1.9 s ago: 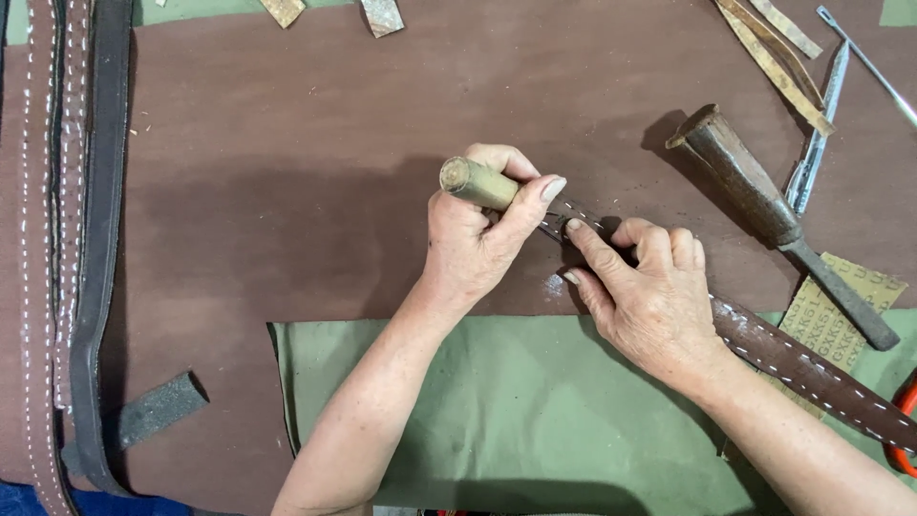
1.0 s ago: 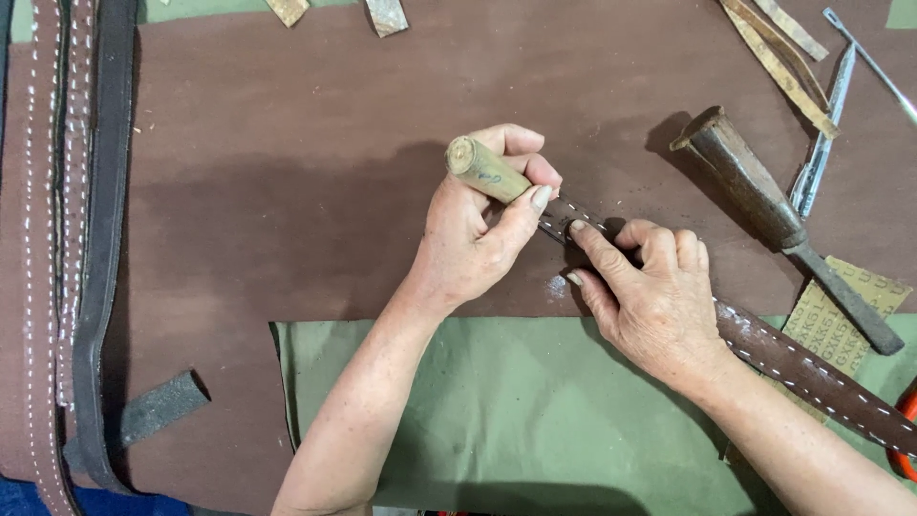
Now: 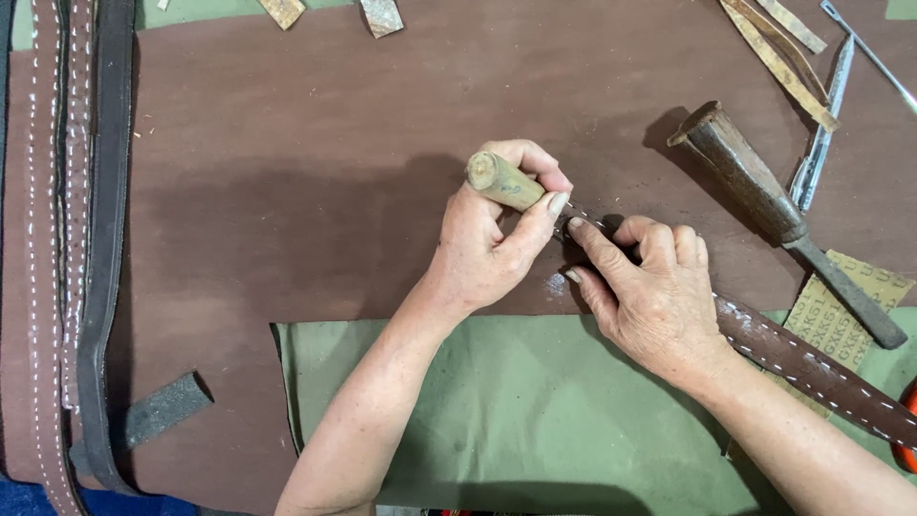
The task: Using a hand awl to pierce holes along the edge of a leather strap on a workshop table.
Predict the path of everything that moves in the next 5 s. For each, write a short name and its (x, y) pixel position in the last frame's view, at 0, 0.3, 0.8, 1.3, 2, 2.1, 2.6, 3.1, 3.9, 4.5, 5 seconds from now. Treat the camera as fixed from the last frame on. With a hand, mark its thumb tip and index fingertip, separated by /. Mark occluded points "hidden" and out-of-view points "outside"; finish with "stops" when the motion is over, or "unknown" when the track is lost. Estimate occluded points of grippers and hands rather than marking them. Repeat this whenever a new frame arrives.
wooden-handled awl: (512, 186) (515, 187) (525, 195) (534, 205) (575, 219) (580, 218) (572, 203) (530, 181) (733, 268) (636, 279) (635, 274)
brown leather strap with white stitching: (745, 330) (745, 330) (746, 330) (747, 332) (735, 333) (735, 333) (735, 333) (735, 333) (692, 302) (715, 303) (731, 298)
large chisel with thick wooden handle: (771, 212) (771, 212) (771, 212) (771, 212) (783, 214) (807, 211) hidden (832, 135) (798, 196) stops
left hand: (555, 193)/(548, 218) (562, 198)/(555, 197) (575, 217)/(558, 196) (579, 217)/(562, 203) (596, 243)/(575, 229) (601, 245)/(580, 226) (596, 231)/(571, 222) (580, 220)/(565, 203) (560, 227)/(536, 245) (554, 217)/(545, 239) (551, 210)/(533, 238)
right hand: (577, 268)/(580, 220) (578, 267)/(581, 220) (579, 266)/(585, 223) (581, 264)/(586, 224) (769, 239)/(817, 205) (780, 243)/(831, 198) outside (806, 207)/(845, 137) (740, 291)/(794, 262) (649, 276)/(610, 259) (630, 296)/(626, 249)

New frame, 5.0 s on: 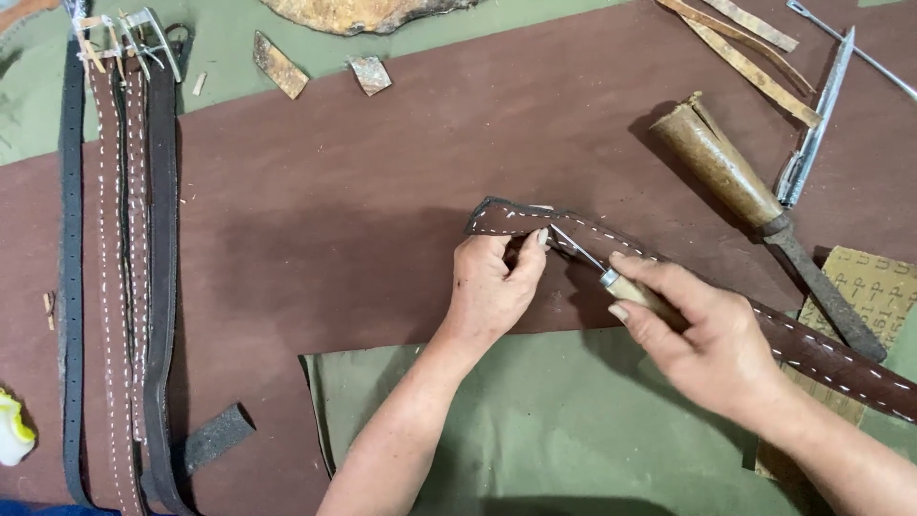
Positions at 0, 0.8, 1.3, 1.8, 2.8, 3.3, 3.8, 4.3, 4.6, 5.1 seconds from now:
wooden-handled awl: (625, 288) (618, 272) (636, 288) (621, 282) (586, 293) (593, 287) (604, 286) (606, 279) (613, 274) (611, 285)
brown leather strap with white stitching: (731, 304) (736, 301) (711, 279) (710, 278) (700, 283) (696, 281) (688, 274) (694, 274) (702, 272) (702, 277)
left hand: (536, 235)/(521, 263) (538, 231)/(533, 251) (526, 224)/(533, 237) (528, 227)/(530, 249) (529, 229)/(532, 262) (525, 224)/(543, 242) (526, 223)/(534, 232) (529, 228)/(541, 237) (529, 233)/(541, 252) (534, 220)/(540, 234)
right hand: (622, 311)/(614, 265) (631, 296)/(624, 262) (646, 317)/(643, 265) (625, 310)/(625, 260) (591, 316)/(597, 270) (599, 319)/(605, 269) (615, 313)/(615, 266) (614, 304)/(615, 256) (621, 296)/(624, 257) (623, 308)/(619, 269)

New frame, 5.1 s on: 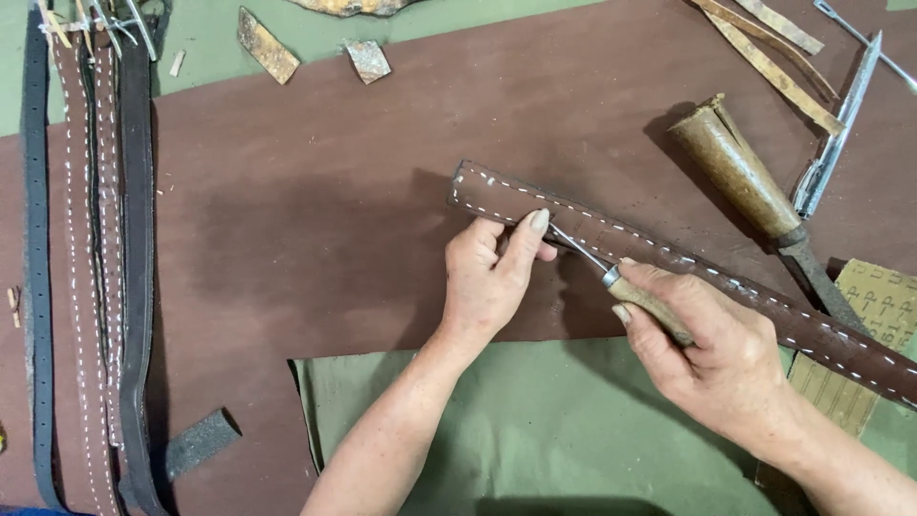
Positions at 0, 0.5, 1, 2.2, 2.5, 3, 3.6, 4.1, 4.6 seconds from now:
wooden-handled awl: (620, 287) (633, 288) (603, 289) (547, 231) (532, 215) (541, 214) (542, 217) (541, 235) (518, 213)
brown leather strap with white stitching: (716, 281) (708, 273) (702, 280) (697, 355) (685, 350) (685, 350) (685, 350) (685, 350) (724, 333)
large chisel with thick wooden handle: (772, 218) (772, 218) (772, 218) (772, 218) (774, 216) (776, 213) (594, 186) (743, 192) (744, 199)
left hand: (541, 216)/(546, 231) (535, 213)/(541, 233) (535, 211)/(542, 234) (532, 267)/(525, 244) (537, 238)/(536, 214) (547, 247)/(542, 198) (541, 249)/(541, 205) (564, 266)/(533, 236) (547, 241)/(531, 194)
right hand: (632, 312)/(630, 271) (642, 311)/(643, 272) (610, 315)/(613, 273) (484, 208)/(553, 223) (492, 204)/(584, 210) (763, 237)/(809, 190) (726, 253)/(697, 215) (727, 207)/(745, 160) (575, 250)/(564, 215)

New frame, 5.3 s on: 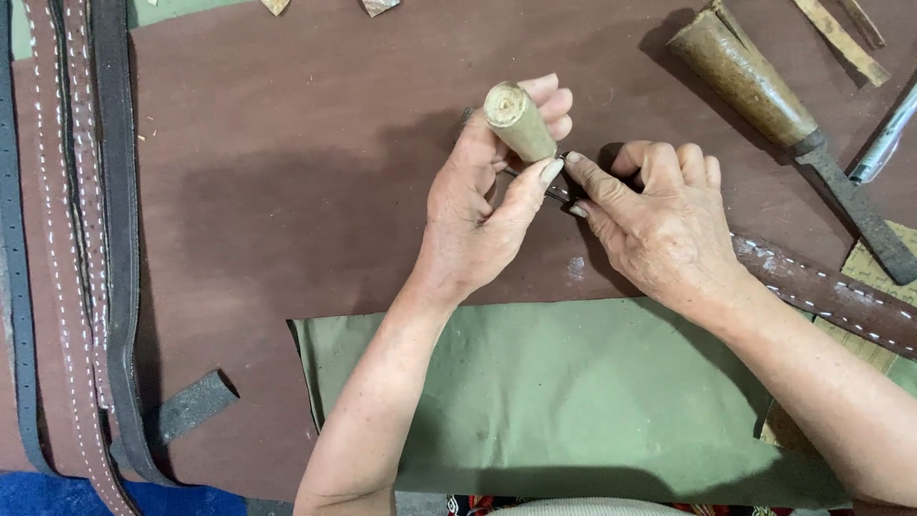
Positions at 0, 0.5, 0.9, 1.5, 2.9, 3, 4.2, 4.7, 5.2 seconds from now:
wooden-handled awl: (523, 126) (497, 122) (504, 148) (436, 103) (532, 141) (541, 149) (558, 143) (556, 153) (550, 152)
brown leather strap with white stitching: (752, 259) (753, 261) (754, 263) (748, 260) (752, 262) (748, 263) (738, 273) stops
large chisel with thick wooden handle: (789, 129) (789, 129) (789, 129) (789, 129) (789, 129) (789, 129) outside (742, 62) (817, 85)
left hand: (549, 168)/(543, 92) (532, 153)/(519, 109) (559, 167)/(530, 118) (486, 137)/(461, 87) (554, 175)/(554, 127) (560, 180)/(561, 129) (562, 181)/(564, 120) (565, 186)/(557, 129) (587, 192)/(556, 145)
right hand: (582, 200)/(573, 155) (581, 200)/(573, 155) (578, 203)/(574, 154) (582, 200)/(573, 158) (578, 202)/(569, 152) (581, 202)/(572, 154) outside (780, 144)/(824, 26) (682, 201)/(700, 141)

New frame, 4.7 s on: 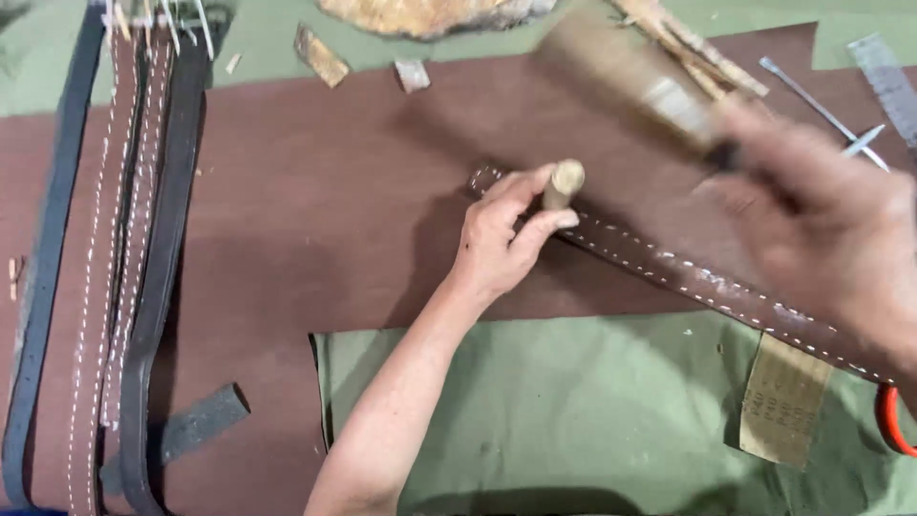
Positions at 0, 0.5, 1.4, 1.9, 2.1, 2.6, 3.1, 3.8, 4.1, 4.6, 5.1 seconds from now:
wooden-handled awl: (562, 188) (558, 186) (492, 163) (511, 159) (511, 182) (501, 161) (481, 154) (499, 164) (503, 164) (509, 158) (542, 182)
brown leather strap with white stitching: (695, 284) (695, 284) (711, 261) stops
large chisel with thick wooden handle: (688, 129) (740, 154) stops
left hand: (568, 213)/(563, 170) (586, 215)/(563, 180) (548, 186)/(514, 165) (545, 190)/(534, 172) (571, 194)/(540, 177) (539, 174)/(523, 151) (518, 157)/(511, 146) (539, 169)/(529, 159) (544, 173)/(532, 159) (544, 174)/(541, 155) (578, 191)/(560, 173)
right hand: (718, 184)/(735, 109) (654, 234)/(664, 189) (575, 239)/(576, 202) (575, 237)/(565, 206) (579, 237)/(564, 207) (576, 240)/(565, 207) (576, 239)/(567, 206) (576, 240)/(569, 205) (575, 239)/(569, 204) (575, 239)/(569, 204) (575, 238)/(575, 215)

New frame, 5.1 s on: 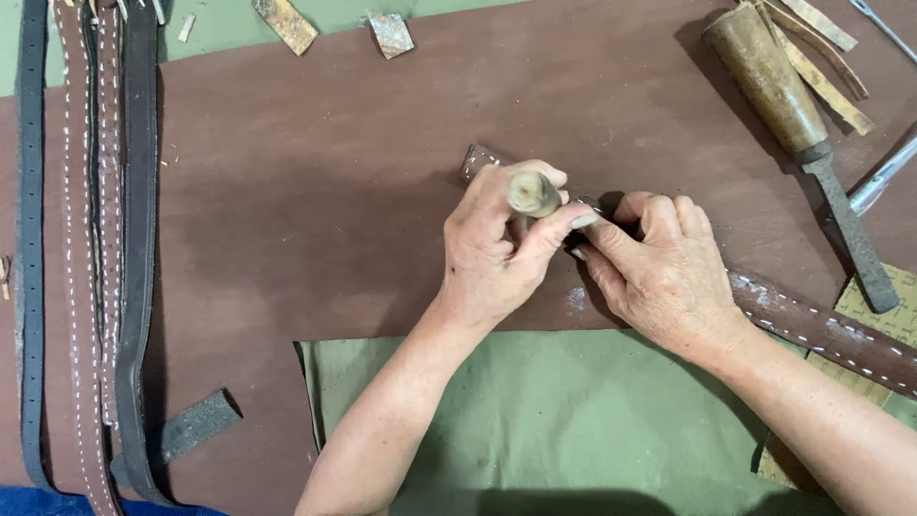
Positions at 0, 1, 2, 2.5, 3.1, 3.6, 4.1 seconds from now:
wooden-handled awl: (536, 196) (519, 192) (473, 180) (485, 180) (491, 184) (526, 216) (529, 211)
left hand: (582, 206)/(558, 186) (569, 209)/(545, 200) (523, 189)/(532, 189) (535, 192)/(536, 194) (541, 194)/(540, 191) (573, 222)/(555, 199) (572, 216)/(556, 193)

